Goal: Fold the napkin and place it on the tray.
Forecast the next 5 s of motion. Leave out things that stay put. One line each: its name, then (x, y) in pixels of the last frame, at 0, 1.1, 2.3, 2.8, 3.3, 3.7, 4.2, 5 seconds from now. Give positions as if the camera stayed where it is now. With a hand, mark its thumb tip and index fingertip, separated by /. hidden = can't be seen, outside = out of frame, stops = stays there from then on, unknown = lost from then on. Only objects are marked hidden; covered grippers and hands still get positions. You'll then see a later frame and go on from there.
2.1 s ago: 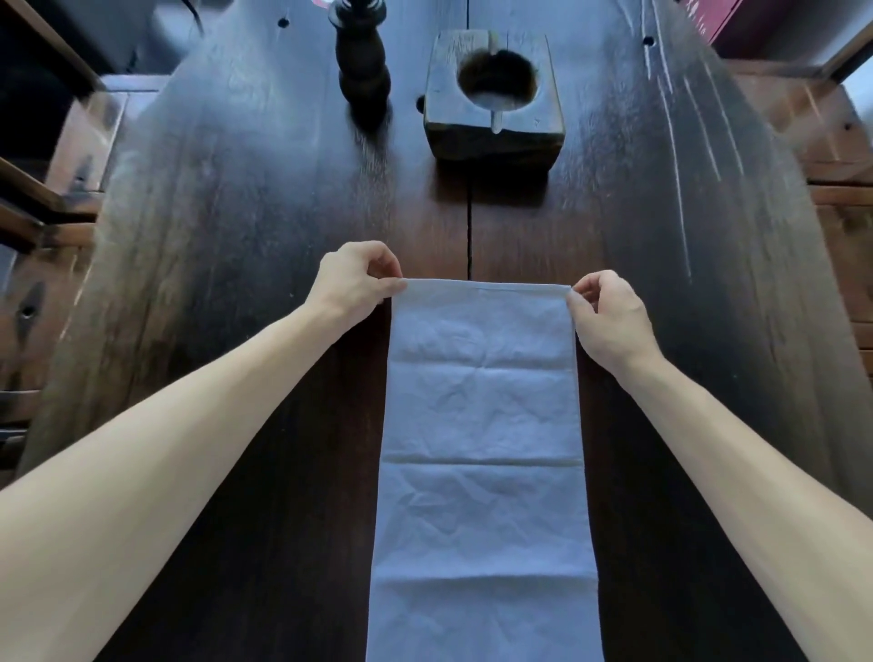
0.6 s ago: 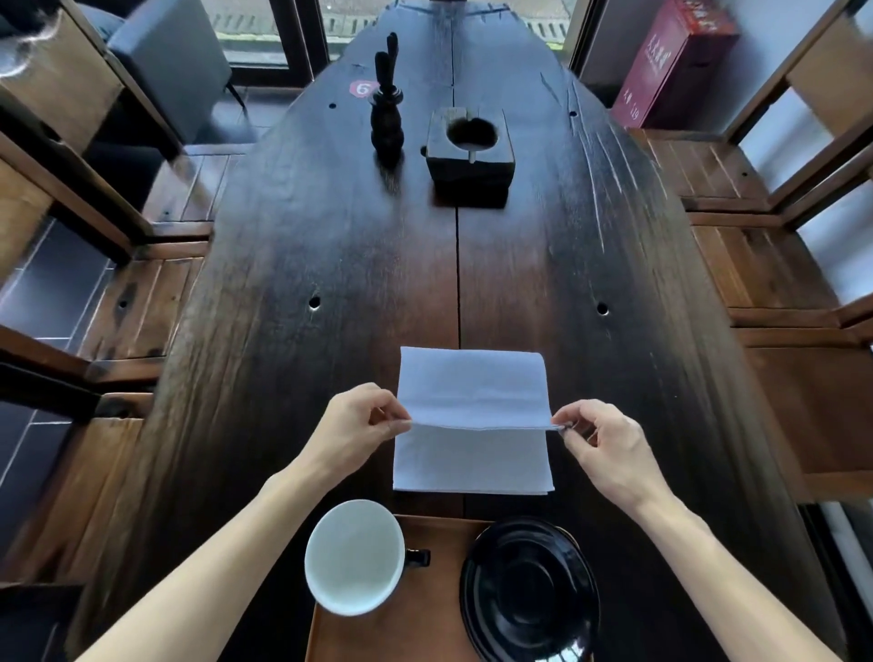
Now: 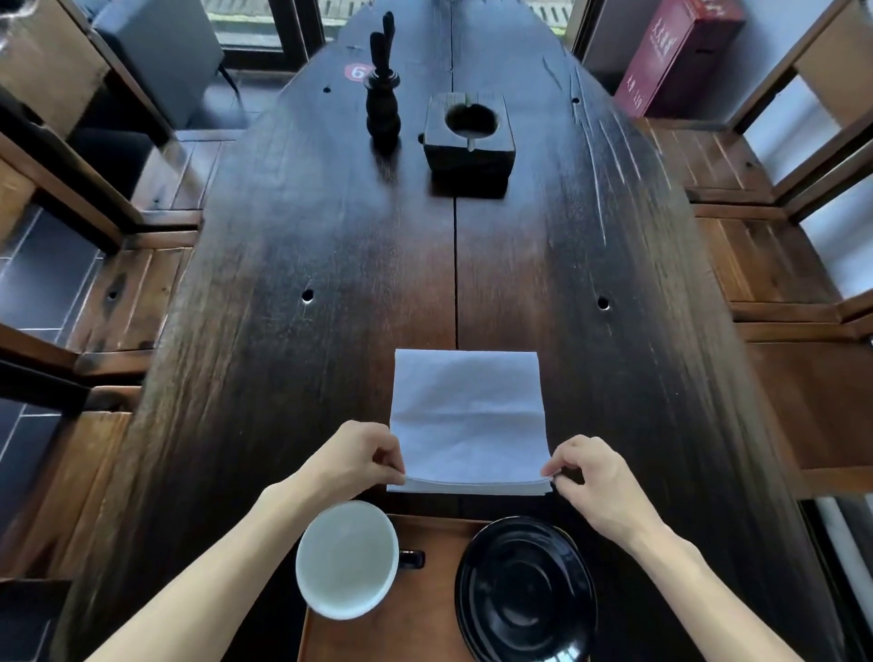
white cloth napkin: (468, 419) (468, 422) (470, 417) (469, 284) (453, 350) (458, 393) stops
left hand: (399, 480)/(396, 478) (455, 400)/(457, 364) (402, 346)/(405, 345) (406, 232)/(408, 230) (386, 391)/(387, 391) (393, 453)/(389, 451) (391, 351)/(391, 334) (411, 327)/(404, 327)
right hand: (561, 480)/(544, 482) (491, 387)/(492, 358) (531, 357)/(532, 358) (551, 251)/(549, 247) (532, 410)/(526, 399) (517, 459)/(519, 466) (524, 357)/(523, 350) (513, 331)/(523, 335)

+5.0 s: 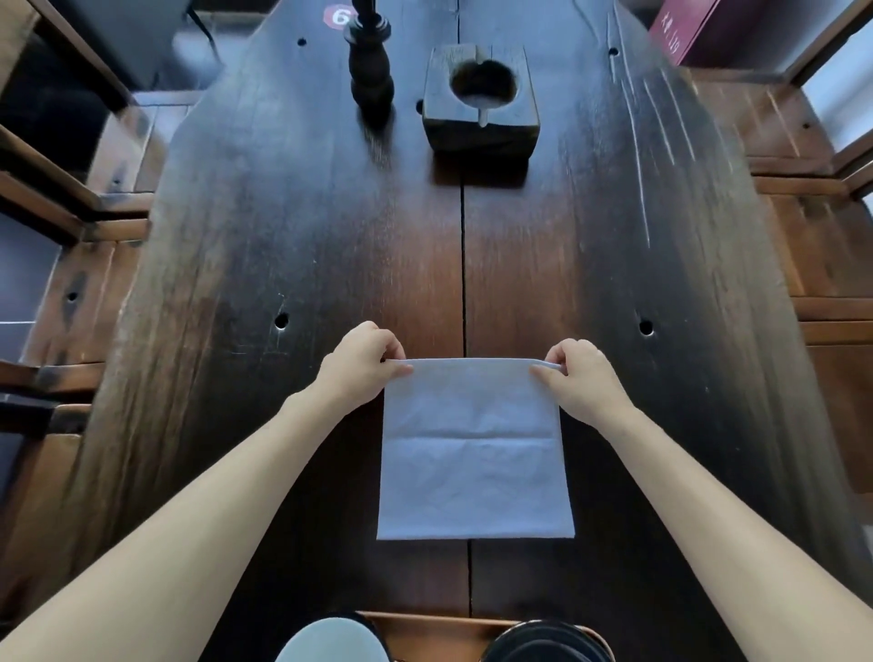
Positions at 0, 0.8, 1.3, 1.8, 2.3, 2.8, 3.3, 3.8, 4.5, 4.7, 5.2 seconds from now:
white cloth napkin: (475, 446) (482, 499) (485, 493) (481, 489) (467, 494) (414, 487) (416, 501) (417, 495) (422, 488) stops
left hand: (409, 364)/(399, 368) (397, 518)/(405, 511) (415, 487)/(415, 466) (452, 530)/(466, 480) (401, 507)/(400, 442) (394, 509)/(388, 436) (389, 501)/(402, 437) (398, 526)/(403, 451) (385, 477)/(366, 489) (387, 476)/(369, 489) (386, 467)/(375, 498)
right hand: (535, 367)/(548, 374) (582, 515)/(566, 506) (587, 475)/(590, 482) (545, 470)/(574, 500) (547, 480)/(561, 498) (398, 493)/(413, 500) (458, 500)/(443, 460) (439, 515)/(446, 446) (457, 470)/(470, 478) (459, 470)/(475, 476) (465, 465)/(470, 478)

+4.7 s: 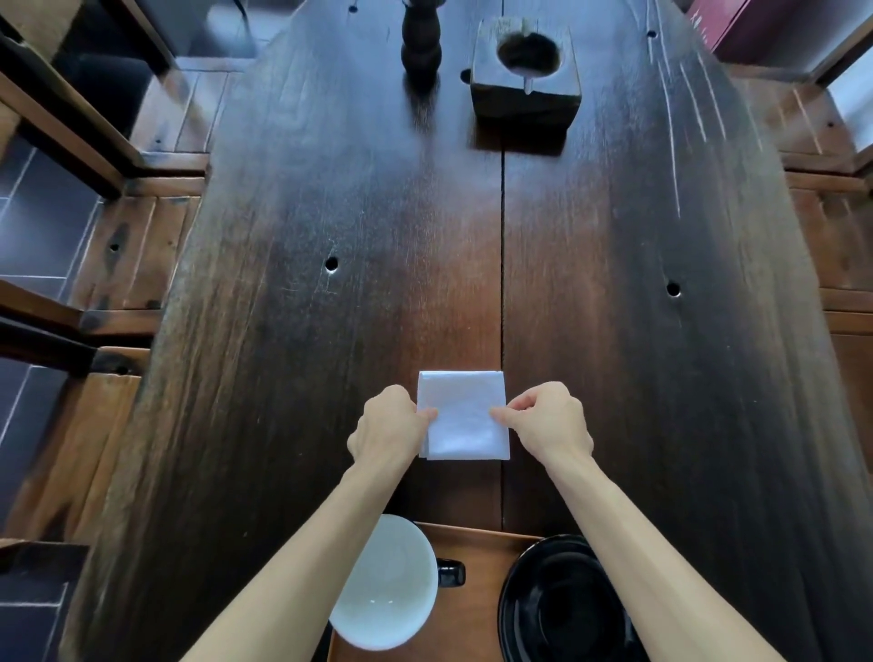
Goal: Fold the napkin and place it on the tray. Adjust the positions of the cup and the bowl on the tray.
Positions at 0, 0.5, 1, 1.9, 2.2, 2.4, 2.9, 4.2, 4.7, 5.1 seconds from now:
white cloth napkin: (464, 415) (468, 399) (491, 475) outside outside outside outside outside stops
left hand: (429, 405)/(412, 416) (432, 393)/(421, 420) (449, 476)/(434, 511) outside outside outside outside/(414, 652) (333, 618)/outside (332, 606)/(331, 659) (322, 576)/(319, 623)
right hand: (495, 405)/(509, 412) (505, 394)/(509, 407) (543, 485)/(546, 503) outside outside outside outside (419, 532)/(450, 544) (416, 528)/(448, 555) (423, 571)/(439, 580)

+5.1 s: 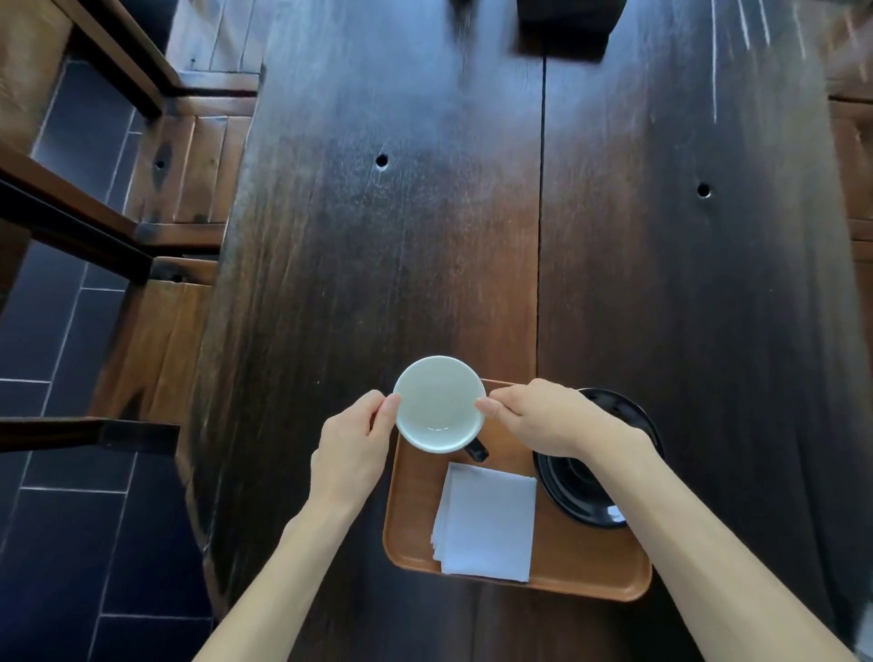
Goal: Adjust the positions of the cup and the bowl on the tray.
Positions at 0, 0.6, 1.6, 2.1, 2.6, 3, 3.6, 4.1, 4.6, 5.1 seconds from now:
glossy black shallow bowl: (584, 471) (584, 471) (584, 471) (584, 471) (598, 455) stops
left hand: (393, 396)/(391, 431) (396, 410)/(395, 453) (394, 393)/(383, 429) (392, 393)/(387, 429) (546, 459)/(526, 492) (560, 416)/(544, 435) (554, 442)/(533, 466) (556, 416)/(544, 443) (549, 440)/(529, 460) (488, 513)/(468, 534)
right hand: (475, 398)/(484, 417) (472, 370)/(503, 397) (481, 413)/(486, 453) (486, 408)/(492, 454) (668, 426)/(663, 468) (677, 478)/(685, 524) (679, 444)/(688, 483) (672, 484)/(678, 525) (674, 454)/(676, 505) (618, 513)/(644, 567)

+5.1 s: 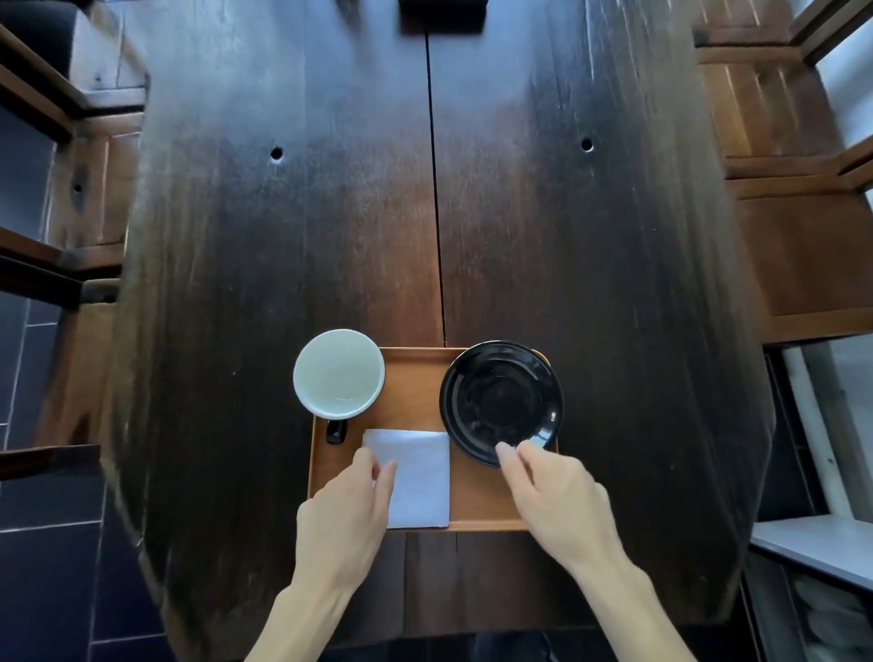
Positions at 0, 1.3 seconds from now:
left hand: (393, 467)/(377, 489) (396, 493)/(379, 427)
right hand: (504, 447)/(531, 491) (428, 495)/(446, 424)

